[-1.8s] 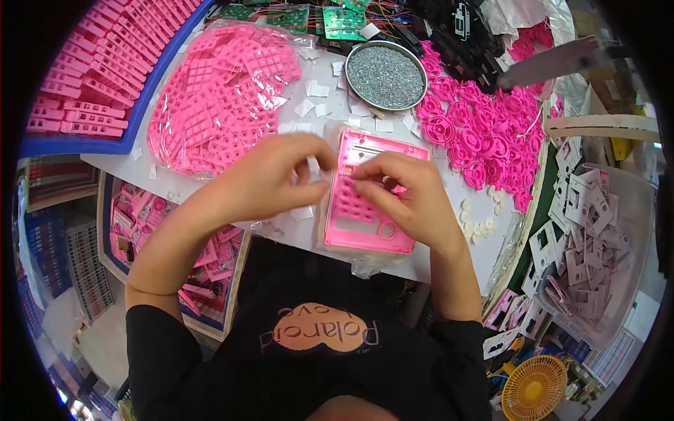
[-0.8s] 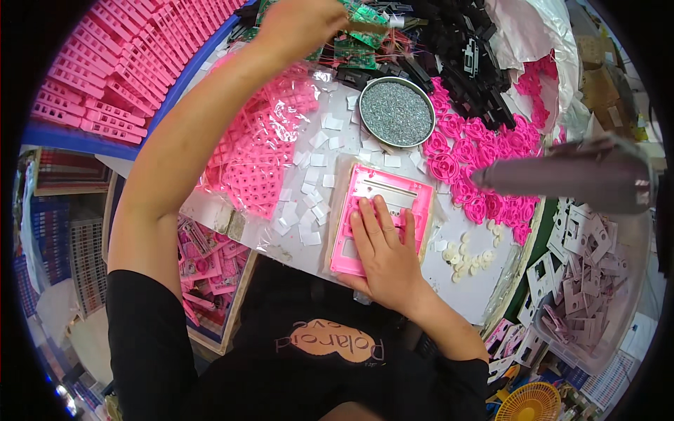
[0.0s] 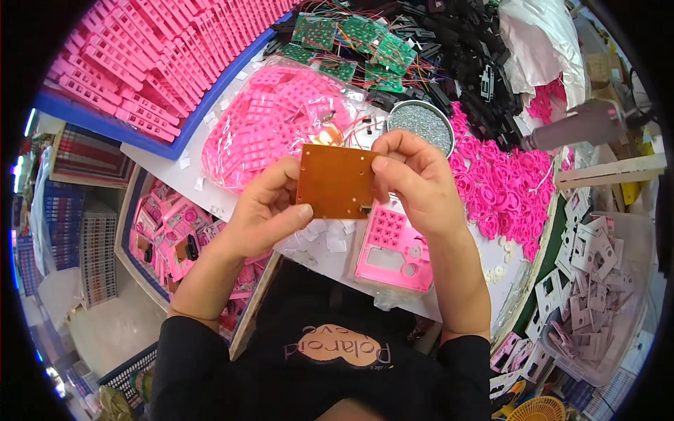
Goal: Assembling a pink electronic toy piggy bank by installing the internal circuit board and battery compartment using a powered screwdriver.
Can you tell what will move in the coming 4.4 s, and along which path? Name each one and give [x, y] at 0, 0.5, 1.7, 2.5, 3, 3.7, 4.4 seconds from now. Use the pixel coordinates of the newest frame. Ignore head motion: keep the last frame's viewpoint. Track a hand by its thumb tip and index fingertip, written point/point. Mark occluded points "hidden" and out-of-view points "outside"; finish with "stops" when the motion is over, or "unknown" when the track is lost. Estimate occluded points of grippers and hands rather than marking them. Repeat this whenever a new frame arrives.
brown and green circuit board with wires: [336, 182] [352, 171] [316, 193] [359, 282] [384, 299] [377, 278] [393, 228]
left hand: [307, 208]/[316, 184] [294, 191]/[296, 176] [295, 177]/[323, 167] [340, 289]/[350, 276] [362, 305]/[376, 295] [362, 299]/[377, 279] [366, 282]/[381, 243]
right hand: [374, 162]/[372, 154] [379, 147]/[378, 145] [357, 211]/[352, 187] [402, 335]/[402, 296] [385, 320]/[373, 282] [395, 276]/[390, 258] [406, 210]/[420, 173]

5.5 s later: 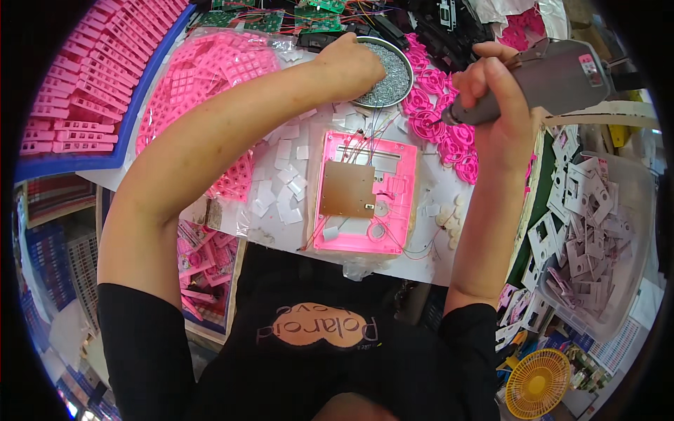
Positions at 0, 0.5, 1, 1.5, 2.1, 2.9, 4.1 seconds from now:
gray powered screwdriver: [539, 84] [531, 100] [532, 241] [532, 194] [495, 180] [463, 182] [437, 254]
left hand: [367, 87]/[365, 79] [372, 62]/[364, 60] [362, 215]/[360, 210] [366, 93]/[360, 83] [368, 124]/[359, 122] [342, 221]/[339, 216] [323, 213]/[318, 211]
right hand: [496, 65]/[479, 48] [464, 84]/[455, 62] [485, 263]/[492, 202] [476, 185]/[479, 153] [412, 171]/[421, 147] [367, 167]/[385, 158] [336, 233]/[360, 222]

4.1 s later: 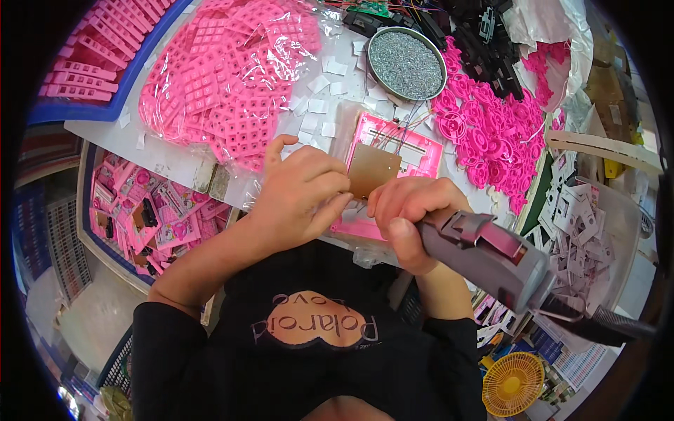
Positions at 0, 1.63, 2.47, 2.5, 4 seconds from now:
gray powered screwdriver: [476, 250] [571, 149] [560, 126] stops
left hand: [343, 195]/[341, 192] [335, 190]/[333, 183] [325, 211]/[351, 204] [327, 213]/[350, 204] [353, 204]/[355, 192]
right hand: [380, 219]/[405, 211] [494, 148]/[515, 95] [386, 212]/[388, 199] [386, 214]/[387, 201] [368, 197]/[366, 197]

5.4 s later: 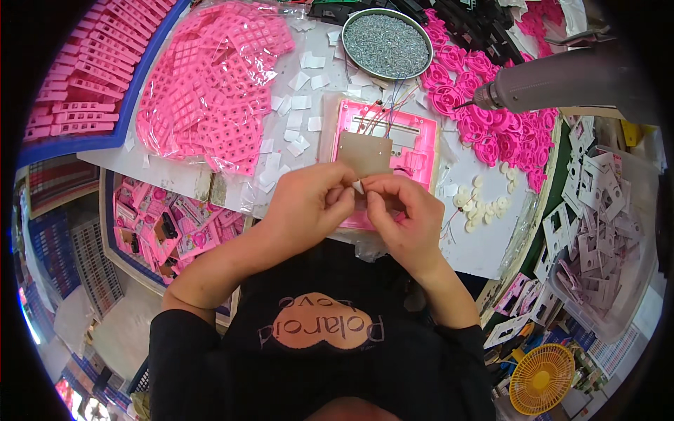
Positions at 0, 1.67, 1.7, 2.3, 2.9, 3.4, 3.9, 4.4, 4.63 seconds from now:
left hand: [348, 192]/[349, 188] [296, 201]/[314, 178] [301, 197]/[319, 175] [372, 222]/[378, 205] [348, 197]/[361, 186] [368, 245]/[390, 230] [366, 247]/[398, 231] [372, 173]/[383, 152] [371, 106]/[374, 92]
right hand: [367, 198]/[369, 187] [363, 233]/[345, 201] [363, 234]/[347, 202] [390, 220]/[393, 201] [408, 244]/[408, 234] [408, 238]/[409, 232] [412, 241]/[413, 228] [392, 127]/[410, 130] [392, 125]/[403, 126]

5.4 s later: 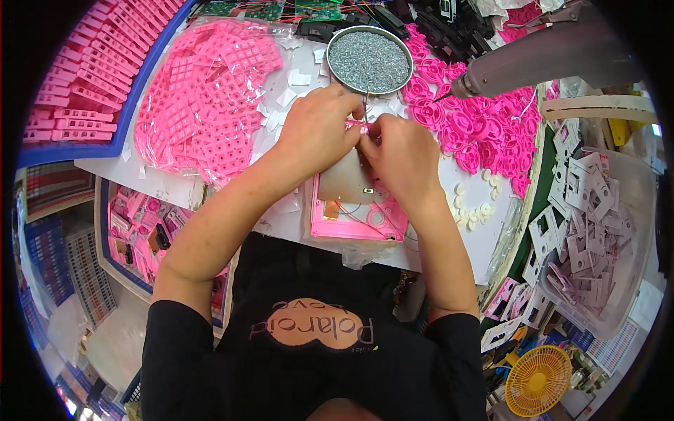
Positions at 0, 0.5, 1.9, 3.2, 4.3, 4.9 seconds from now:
left hand: [353, 126]/[352, 115] [361, 125]/[362, 115] [368, 149]/[367, 145] [370, 168]/[367, 163] [369, 150]/[366, 144] [365, 155]/[370, 149]
right hand: [368, 136]/[381, 137] [363, 160]/[365, 153] [380, 189]/[381, 180] [376, 189]/[384, 191] [386, 162]/[389, 156] [390, 186]/[386, 173]

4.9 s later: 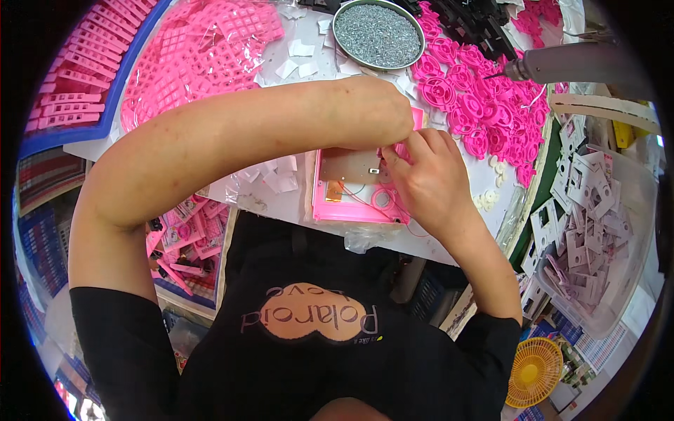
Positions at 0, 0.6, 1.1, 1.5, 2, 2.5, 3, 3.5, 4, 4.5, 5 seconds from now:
black plastic compartment piece: hidden hidden hidden hidden hidden hidden hidden hidden [437, 163] [392, 157] [378, 157]
left hand: [369, 133]/[374, 127] [375, 132]/[388, 124] [367, 121]/[372, 114] [379, 112]/[378, 104] [357, 101]/[356, 89] [357, 123]/[358, 115] [348, 139]/[355, 133] [343, 134]/[346, 129] [340, 138]/[341, 132] [338, 139]/[340, 131] [337, 131]/[338, 122]
right hand: [395, 167]/[392, 153] [389, 161]/[385, 138] [388, 162]/[386, 140] [390, 164]/[386, 142] [412, 154]/[411, 130] [382, 129]/[386, 119] [398, 154]/[386, 123] [499, 52]/[509, 37] [445, 162]/[444, 135] [374, 171]/[375, 107] [409, 141]/[419, 111]

